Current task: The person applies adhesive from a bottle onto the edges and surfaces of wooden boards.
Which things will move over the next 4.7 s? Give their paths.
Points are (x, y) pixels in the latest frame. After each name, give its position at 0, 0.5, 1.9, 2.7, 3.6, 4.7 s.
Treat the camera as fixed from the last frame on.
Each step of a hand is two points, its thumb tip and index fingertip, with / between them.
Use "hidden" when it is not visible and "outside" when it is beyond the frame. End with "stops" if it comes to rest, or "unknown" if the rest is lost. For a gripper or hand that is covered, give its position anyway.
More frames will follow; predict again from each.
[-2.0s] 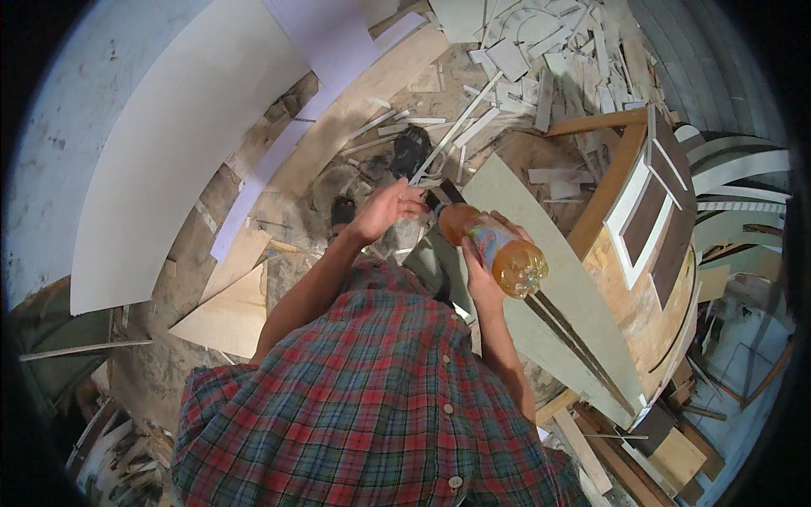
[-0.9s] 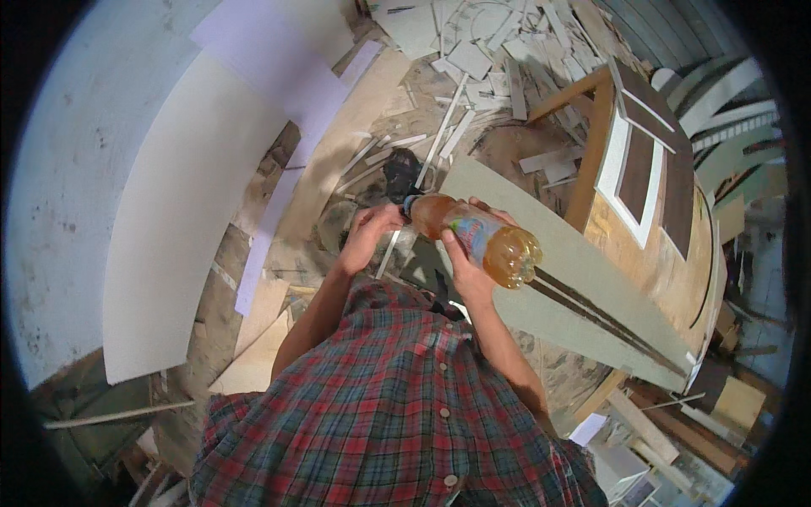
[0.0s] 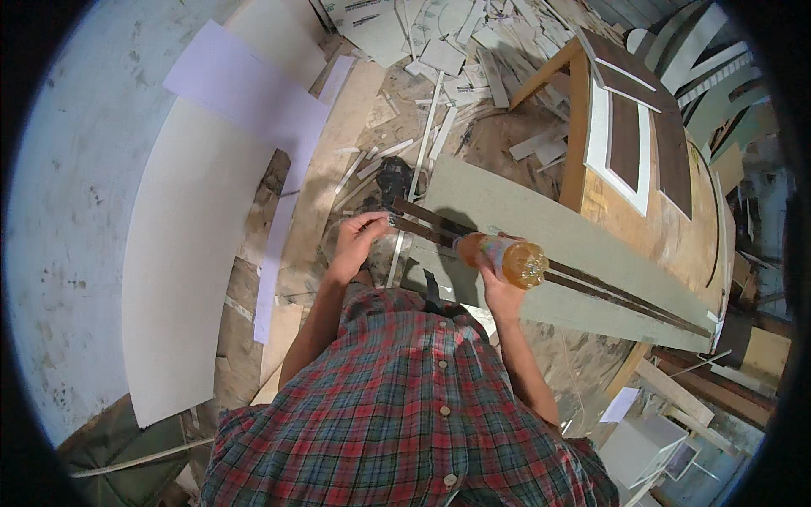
plastic bottle of amber adhesive: (501, 257) (475, 272) (453, 245) (304, 187) (480, 79) (480, 13)
left hand: (383, 222)/(388, 216) (378, 224)/(384, 217) (338, 219)/(341, 210) (261, 261)/(262, 260) (294, 83)/(294, 88) (351, 47)/(351, 50)
right hand: (474, 259)/(503, 240) (447, 275)/(487, 249) (432, 257)/(453, 234) (317, 166)/(300, 171) (501, 91)/(493, 77) (499, 17)/(485, 14)

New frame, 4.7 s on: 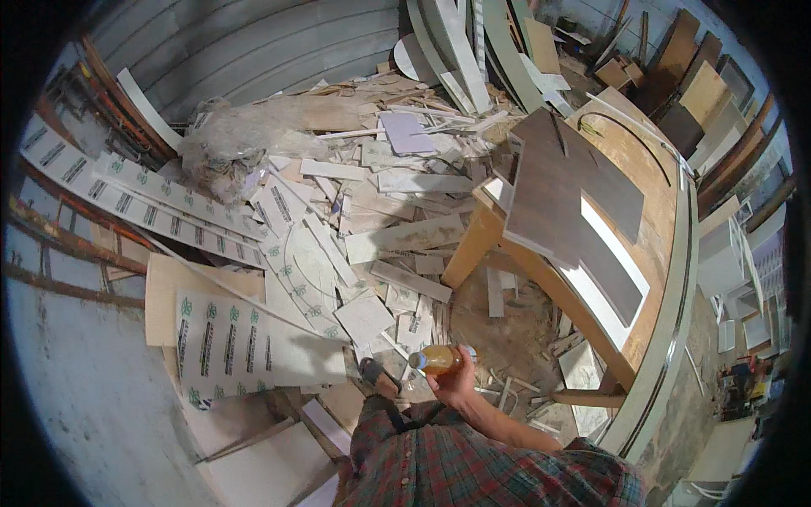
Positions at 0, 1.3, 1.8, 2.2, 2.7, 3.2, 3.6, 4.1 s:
plastic bottle of amber adhesive: (442, 359) (471, 96) (501, 110) (512, 105) (532, 115) (536, 113) (527, 95) (520, 89)
short dark edge banding strip: (559, 134) (559, 134) (559, 134) (559, 134) (557, 140) (577, 125) (620, 123) (632, 124)
left hand: (352, 446)/(349, 443) (342, 156)/(344, 159) (393, 109)/(391, 112) (503, 98)/(511, 99) (531, 121)/(537, 125) (594, 109)/(594, 106) (610, 129)/(611, 128) (593, 147)/(601, 156)
right hand: (462, 344)/(440, 348) (489, 95)/(475, 92) (516, 115)/(509, 111) (524, 109)/(521, 106) (541, 121)/(542, 118) (539, 116)/(546, 122) (524, 94)/(530, 99) (515, 85)/(521, 91)

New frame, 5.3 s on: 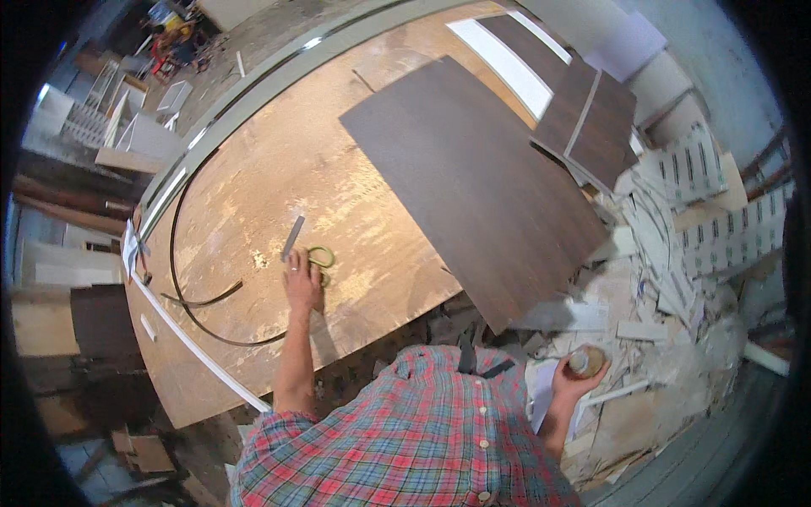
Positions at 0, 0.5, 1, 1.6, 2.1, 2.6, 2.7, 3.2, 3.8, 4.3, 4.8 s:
plastic bottle of amber adhesive: (584, 363) (531, 370) (519, 350) (565, 401) (599, 392) (597, 341) (597, 361) (601, 296) (582, 279) stops
large dark brown board with white back: (471, 188) (471, 188) (467, 175) (435, 255) (401, 184) (480, 132) (481, 136) (549, 194) (551, 189) (566, 195) (566, 198)
scissors with yellow-green handles: (310, 262) (258, 248) stops
small flat metal blade: (293, 237) (248, 226) (248, 226) (248, 226) (248, 226) hidden hidden hidden hidden hidden hidden
left hand: (316, 267)/(304, 250) (349, 161)/(336, 146) (349, 124)/(343, 119) (244, 221)/(247, 219) (196, 122)/(193, 121) (363, 19)/(353, 29) (367, 20)/(354, 33) (537, 148)/(546, 117) (543, 141)/(535, 89) (558, 164)/(535, 109) (560, 163)/(542, 115)
right hand: (607, 360)/(598, 349) (559, 366)/(543, 345) (546, 349)/(524, 330) (593, 393)/(569, 373) (636, 380)/(615, 363) (625, 350)/(613, 326) (620, 372)/(613, 353) (610, 297)/(604, 293) (589, 276)/(584, 276) (598, 282)/(592, 281) (590, 280)/(588, 279)

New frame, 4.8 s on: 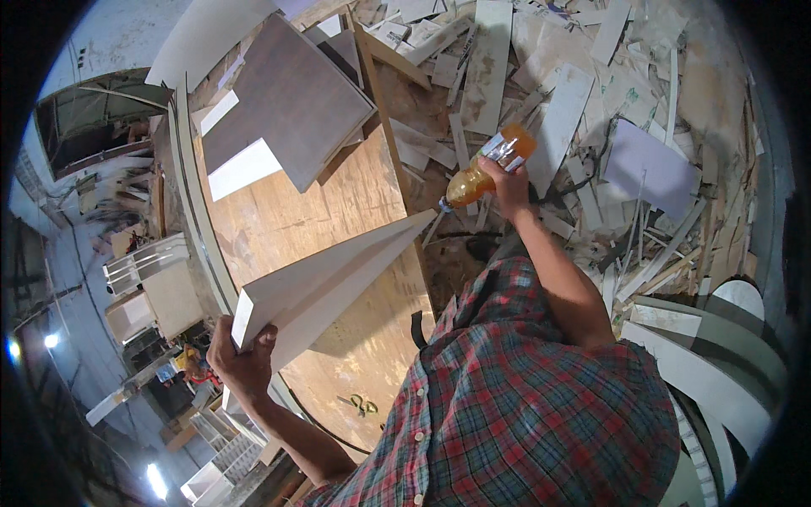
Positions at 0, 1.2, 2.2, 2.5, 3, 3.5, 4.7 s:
plastic bottle of amber adhesive: (489, 166) (474, 156) (475, 167) (492, 173) (399, 149) (418, 152) (426, 161)
large dark brown board with white back: (319, 285) (324, 292) (320, 294) (320, 293) (316, 311) (321, 310) (311, 307)
left hand: (274, 323)/(240, 324) (278, 333)/(249, 338) (274, 337)/(246, 342) (273, 338)/(249, 340) (299, 334)/(266, 338) (298, 333)/(265, 334) (291, 328)/(256, 328)
right hand: (485, 160)/(489, 151) (470, 151)/(472, 134) (472, 161)/(474, 149) (484, 169)/(487, 160) (418, 137)/(376, 100) (421, 166)/(388, 114) (398, 178)/(393, 141)

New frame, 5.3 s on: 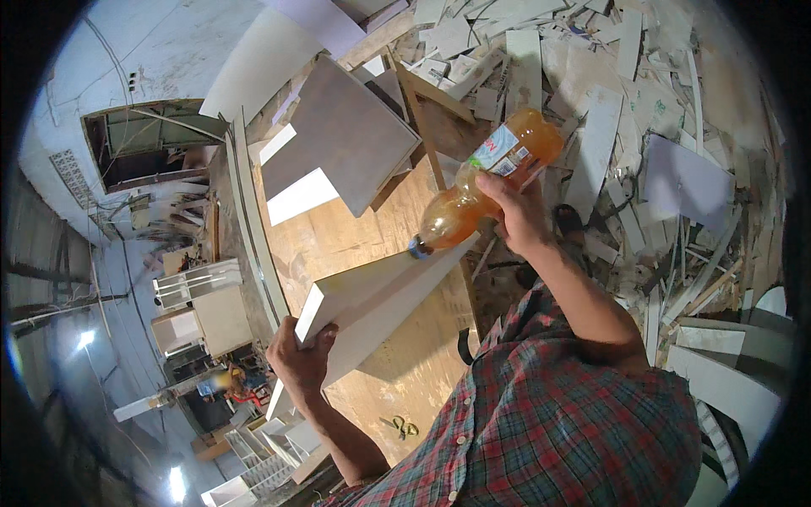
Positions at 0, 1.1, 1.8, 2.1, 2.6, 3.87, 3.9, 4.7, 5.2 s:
plastic bottle of amber adhesive: (489, 180) (515, 188) (458, 179) (396, 191) (624, 202) (233, 267) (210, 273) (157, 193) (195, 355)
large dark brown board with white back: (361, 308) (369, 309) (361, 317) (362, 325) (382, 309) (379, 344) (378, 344) (373, 346) (373, 351)
left hand: (332, 328)/(304, 329) (334, 331)/(307, 327) (350, 328)/(319, 333) (348, 330)/(317, 331) (311, 387)/(293, 388) (329, 449)/(317, 449) (327, 450)/(316, 449) (330, 445)/(319, 445) (328, 443)/(316, 444)
right hand: (486, 176)/(483, 161) (513, 182)/(511, 174) (472, 173)/(453, 142) (440, 145)/(387, 125) (642, 196)/(621, 185) (213, 300)/(189, 211) (204, 305)/(174, 224) (173, 224)/(154, 167) (224, 369)/(189, 331)

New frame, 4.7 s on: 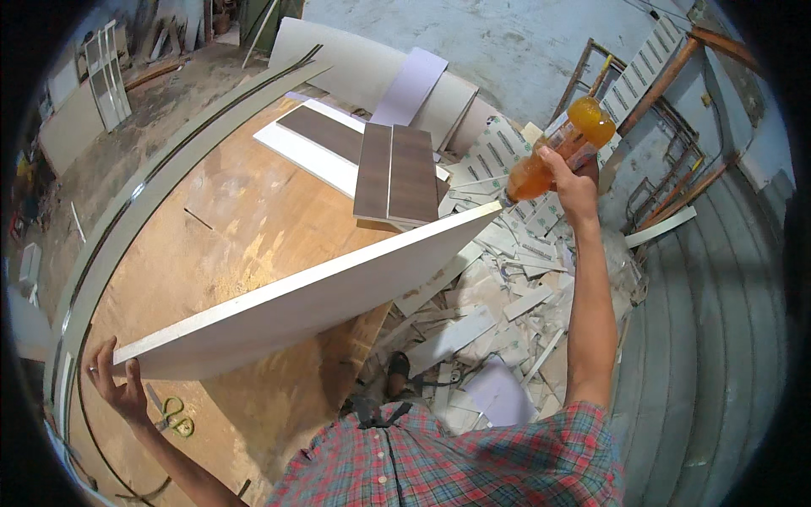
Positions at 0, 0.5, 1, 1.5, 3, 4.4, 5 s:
plastic bottle of amber adhesive: (560, 151) (510, 156) (585, 161) (513, 158) (455, 154) (142, 240) hidden
large dark brown board with white back: (317, 298) (314, 301) (315, 300) (302, 303) (287, 313) (217, 351) (195, 358)
right hand: (546, 151)/(555, 139) (484, 173)/(499, 142) (570, 157)/(582, 150) (488, 175)/(501, 151) (415, 193)/(432, 156) (149, 289)/(146, 258) unknown

